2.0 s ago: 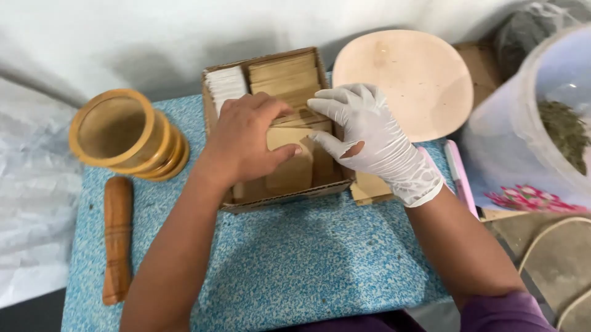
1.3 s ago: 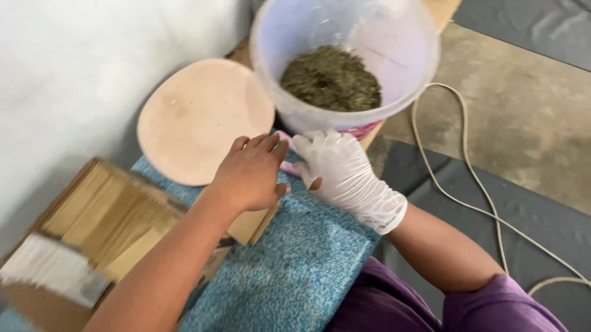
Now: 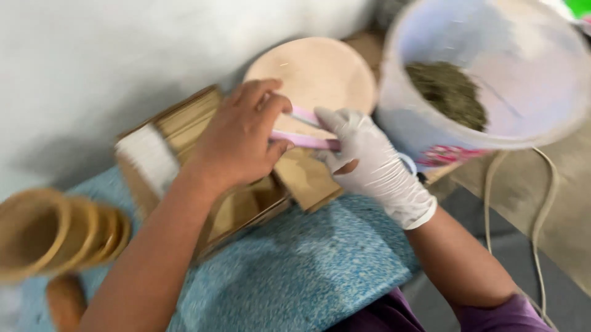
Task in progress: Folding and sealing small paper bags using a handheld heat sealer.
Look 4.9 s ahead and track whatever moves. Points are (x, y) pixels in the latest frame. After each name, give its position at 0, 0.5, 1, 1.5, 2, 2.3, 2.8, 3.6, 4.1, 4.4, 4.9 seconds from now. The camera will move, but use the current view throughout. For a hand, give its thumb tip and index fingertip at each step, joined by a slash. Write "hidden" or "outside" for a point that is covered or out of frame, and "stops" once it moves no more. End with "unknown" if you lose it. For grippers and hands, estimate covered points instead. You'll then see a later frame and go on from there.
pink handheld heat sealer: (323, 135) (177, 168) (197, 162) (197, 161) (201, 161) (192, 158) (186, 165) (177, 173) (175, 177) (172, 178) (169, 174)
small brown paper bag: (231, 205) (214, 200) (216, 201) (205, 190) (203, 189) (195, 187) (194, 186) (190, 194) (181, 203) (181, 203) (175, 202)
left hand: (285, 144)/(285, 112) (212, 202)/(178, 185) (210, 203)/(178, 186) (194, 196)/(178, 190) (189, 191)/(177, 193) (178, 190)/(172, 190) (178, 190)/(175, 191) (189, 191)/(179, 197) (183, 186)/(177, 204) (182, 188)/(177, 207) (183, 193)/(155, 168)
right hand: (316, 157)/(316, 113) (204, 169)/(179, 134) (212, 175)/(200, 148) (212, 176)/(201, 136) (216, 169)/(201, 137) (207, 167)/(194, 137) (204, 169)/(189, 145) (199, 174)/(187, 153) (195, 181)/(184, 155) (195, 179)/(183, 154) (192, 174)/(185, 152)

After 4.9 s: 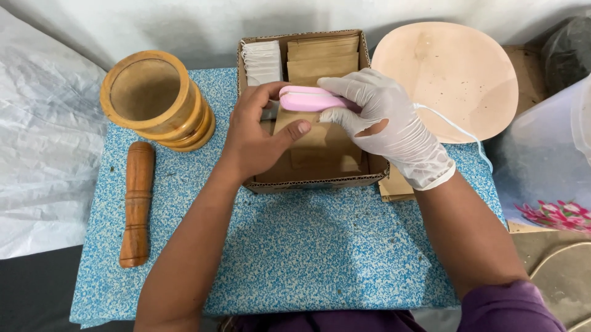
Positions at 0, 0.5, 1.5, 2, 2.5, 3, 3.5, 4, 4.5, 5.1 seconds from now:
pink handheld heat sealer: (327, 100) (308, 96) stops
small brown paper bag: (301, 129) (288, 128) (282, 130) (285, 127) (285, 132) stops
left hand: (309, 125)/(288, 89) (289, 103)/(281, 80) (278, 94)/(280, 93) (284, 95)/(281, 84) (279, 93)/(277, 94) (280, 92)/(282, 84) (278, 92)/(282, 92) (278, 92)/(280, 95) (277, 91)/(280, 93) (275, 91)/(280, 88)
right hand: (320, 111)/(322, 86) (301, 110)/(302, 78) (304, 97)/(321, 90) (303, 99)/(325, 93) (298, 106)/(308, 66) (302, 102)/(314, 88) (302, 102)/(313, 89) (300, 105)/(307, 73) (301, 106)/(307, 72) (295, 109)/(311, 77)

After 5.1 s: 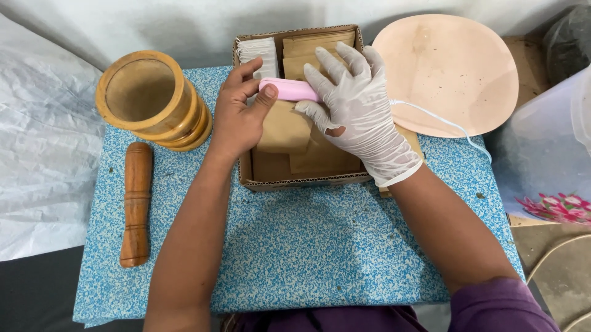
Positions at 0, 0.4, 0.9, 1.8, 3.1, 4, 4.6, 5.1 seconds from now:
right hand: (294, 104)/(309, 72) (296, 102)/(310, 71) (296, 103)/(318, 83) (298, 102)/(317, 83) (301, 103)/(324, 99) (293, 110)/(313, 71) (291, 111)/(314, 75) (294, 108)/(315, 76)

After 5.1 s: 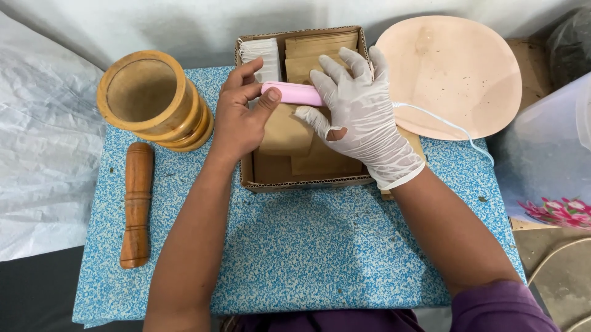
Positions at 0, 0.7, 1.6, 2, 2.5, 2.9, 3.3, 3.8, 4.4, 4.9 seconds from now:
pink handheld heat sealer: (307, 95) (308, 94) (308, 95) (308, 95) (329, 105) (338, 100) (341, 99) (404, 92) (513, 175) (515, 196)
small brown paper bag: (286, 130) (287, 130) (289, 130) (289, 129) (308, 137) (314, 139) stops
left hand: (277, 91)/(281, 86) (278, 91)/(281, 88) (278, 93)/(280, 87) (280, 92)/(282, 93) (312, 142)/(292, 80) (303, 141)/(293, 92) (304, 136)/(289, 83) (348, 106)/(345, 49) (445, 167)/(468, 136) (459, 184)/(480, 157)
right hand: (296, 110)/(318, 78) (300, 105)/(317, 80) (298, 106)/(320, 87) (298, 106)/(319, 86) (319, 121)/(340, 96) (329, 122)/(351, 92) (325, 122)/(348, 86) (356, 118)/(383, 74) (471, 194)/(495, 156) (464, 211)/(494, 184)

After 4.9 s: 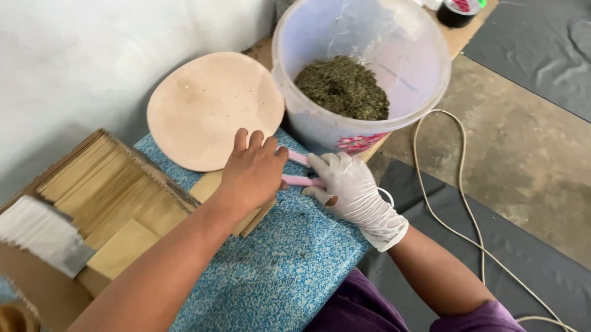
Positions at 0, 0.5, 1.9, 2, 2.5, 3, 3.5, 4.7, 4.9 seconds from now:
pink handheld heat sealer: (307, 172) (313, 176) (279, 206) stops
small brown paper bag: (124, 250) (124, 250) (129, 264) (132, 265) (115, 268) (103, 247) (109, 248) (127, 256) (130, 256)
left hand: (284, 183)/(281, 153) (291, 184)/(293, 152) (116, 272)/(82, 257) (117, 271)/(82, 255) (90, 277)/(63, 256) (102, 272)/(94, 254) (95, 271)/(83, 244) (105, 271)/(92, 251) (111, 268)/(97, 251)
right hand: (308, 195)/(307, 162) (303, 194)/(309, 158) (137, 250)/(117, 235) (133, 253)/(118, 236) (120, 248)/(91, 238) (108, 232)/(77, 211) (110, 226)/(76, 210) (142, 233)/(118, 229) (156, 238)/(141, 235)

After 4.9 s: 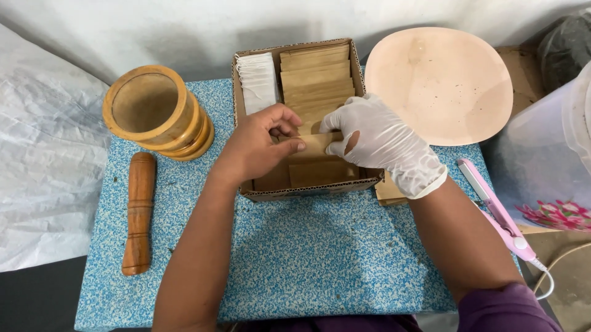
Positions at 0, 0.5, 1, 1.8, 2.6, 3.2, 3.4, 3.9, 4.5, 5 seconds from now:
small brown paper bag: (314, 148) (312, 152) (310, 144) (309, 139) stops
bunch of filled brown paper bags: (312, 124) (312, 127) (309, 121) (308, 114) stops
left hand: (300, 145)/(298, 126) (298, 160)/(298, 141) (302, 148)/(292, 139) (301, 142)/(286, 134) (298, 156)/(295, 97) (293, 142)/(289, 103) (297, 146)/(293, 96) (302, 147)/(299, 89) (307, 147)/(300, 94) (311, 145)/(300, 93)
right hand: (332, 149)/(323, 138) (333, 153)/(331, 141) (335, 148)/(334, 136) (332, 146)/(331, 100) (339, 141)/(333, 107) (340, 140)/(331, 105) (344, 139)/(337, 109) (331, 147)/(320, 86) (330, 151)/(325, 96) (329, 151)/(325, 95)

